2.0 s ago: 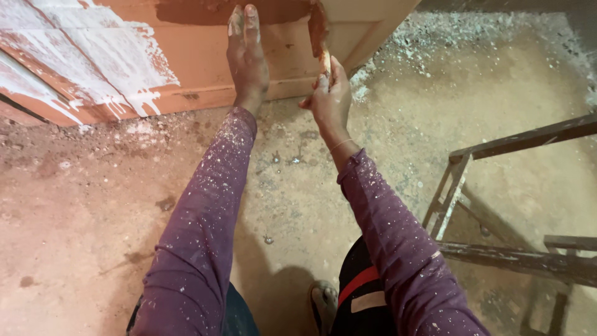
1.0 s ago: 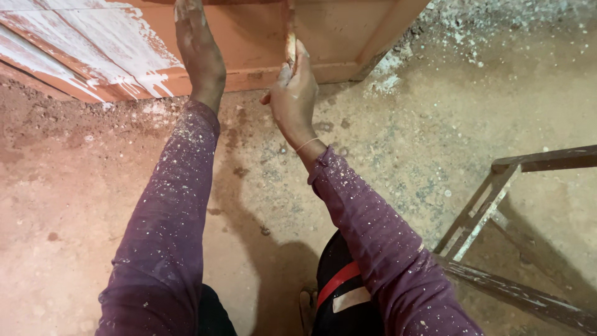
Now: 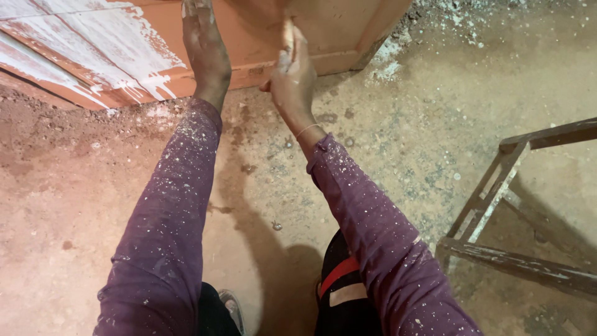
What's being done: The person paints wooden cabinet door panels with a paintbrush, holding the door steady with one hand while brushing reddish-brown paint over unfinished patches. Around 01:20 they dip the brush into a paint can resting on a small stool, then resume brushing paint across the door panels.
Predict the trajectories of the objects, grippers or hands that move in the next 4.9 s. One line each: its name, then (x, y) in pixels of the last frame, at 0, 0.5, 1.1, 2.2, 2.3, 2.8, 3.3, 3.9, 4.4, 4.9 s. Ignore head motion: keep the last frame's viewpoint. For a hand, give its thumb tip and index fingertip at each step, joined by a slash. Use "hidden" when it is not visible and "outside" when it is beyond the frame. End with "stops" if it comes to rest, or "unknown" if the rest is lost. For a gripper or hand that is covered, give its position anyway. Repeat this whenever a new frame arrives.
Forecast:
wooden-handled paintbrush: (288, 22) (285, 23) (329, 28) (286, 29) (285, 28) (274, 29) (292, 27) (183, 50) (226, 38) (211, 45)
left hand: outside outside outside (207, 2)/outside (210, 3)/outside (205, 2)/outside outside outside (141, 7)/outside (153, 5)/outside
right hand: (279, 45)/(293, 13) (278, 47)/(291, 15) (326, 49)/(337, 24) (289, 54)/(295, 23) (290, 50)/(297, 21) (276, 54)/(281, 23) (289, 53)/(298, 23) (194, 62)/(191, 32) (228, 66)/(230, 40) (231, 66)/(229, 36)

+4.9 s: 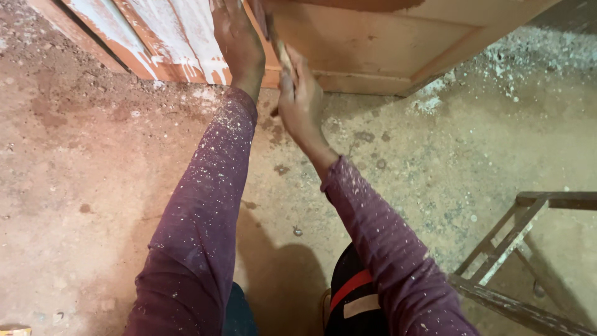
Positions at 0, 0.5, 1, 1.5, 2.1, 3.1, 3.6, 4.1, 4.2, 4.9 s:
wooden-handled paintbrush: (277, 42) (324, 43) (383, 47) (396, 50) (368, 49) (348, 42) (412, 50) (326, 46) (366, 49) (342, 45)
left hand: outside outside outside outside outside outside outside (276, 2)/outside stops
right hand: (290, 67)/(295, 38) (321, 64)/(334, 35) (374, 66)/(394, 41) (390, 68)/(408, 45) (366, 65)/(377, 42) (345, 57)/(355, 30) (400, 67)/(416, 46) (329, 63)/(335, 41) (358, 65)/(369, 46) (338, 69)/(350, 45)

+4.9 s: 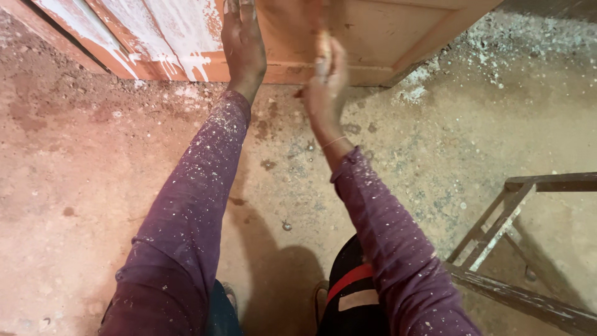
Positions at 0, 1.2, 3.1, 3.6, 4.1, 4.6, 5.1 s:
wooden-handled paintbrush: (323, 34) (316, 34) (350, 41) (380, 45) (376, 49) (345, 39) (389, 38)
right hand: (321, 58)/(331, 33) (321, 54)/(329, 30) (348, 59)/(358, 37) (378, 54)/(380, 44) (370, 60)/(366, 50) (348, 55)/(357, 35) (384, 51)/(398, 34)

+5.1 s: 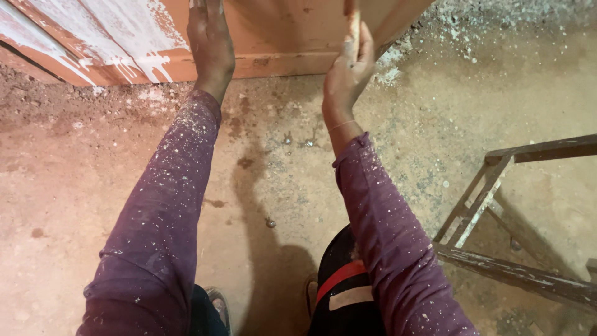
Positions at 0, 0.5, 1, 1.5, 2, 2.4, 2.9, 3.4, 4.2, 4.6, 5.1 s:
wooden-handled paintbrush: (354, 21) (317, 25) (269, 23) outside hidden hidden hidden hidden hidden hidden hidden
right hand: (350, 34)/(362, 15) (318, 39)/(322, 23) (280, 52)/(285, 30) outside unknown

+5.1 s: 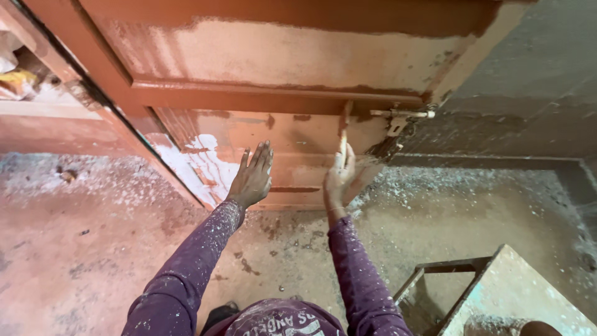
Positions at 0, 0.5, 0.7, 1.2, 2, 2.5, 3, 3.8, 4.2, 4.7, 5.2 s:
wooden-handled paintbrush: (344, 132) (341, 133) (329, 134) (218, 127) (181, 127) (233, 133) (226, 130) (233, 128) (297, 133) (316, 133) (337, 137)
left hand: (269, 177)/(269, 148) (234, 146)/(227, 115) (213, 136)/(204, 104) (193, 135)/(182, 104) (182, 137)/(149, 107) (178, 150)/(148, 120) (168, 153)/(139, 122) (200, 158)/(177, 126) (236, 159)/(220, 126) (269, 162)/(254, 127) (256, 166)/(239, 135)
right hand: (340, 154)/(346, 145) (334, 155)/(340, 145) (324, 149)/(330, 140) (219, 147)/(227, 136) (186, 147)/(195, 136) (230, 147)/(239, 138) (224, 142)/(233, 133) (234, 148)/(241, 136) (299, 148)/(306, 138) (311, 149)/(318, 140) (327, 160)/(335, 148)

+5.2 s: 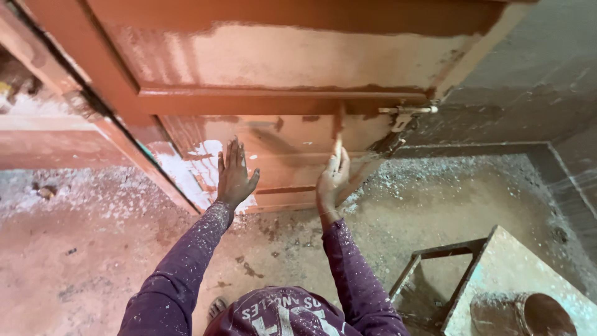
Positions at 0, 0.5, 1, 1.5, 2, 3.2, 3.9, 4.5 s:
wooden-handled paintbrush: (339, 136) (229, 141) (145, 136) (267, 138) (292, 138) (326, 138) (304, 139) (278, 139)
left hand: (260, 169)/(241, 139) (192, 174)/(163, 150) (171, 172)/(147, 143) (213, 163)/(197, 135) (230, 168)/(213, 134) (283, 165)/(270, 129) (281, 174)/(267, 141) (244, 172)/(225, 140)
right hand: (331, 159)/(337, 146) (226, 157)/(233, 146) (157, 155)/(161, 141) (261, 154)/(266, 145) (289, 154)/(297, 143) (328, 156)/(331, 146) (312, 156)/(313, 145) (281, 156)/(284, 145)

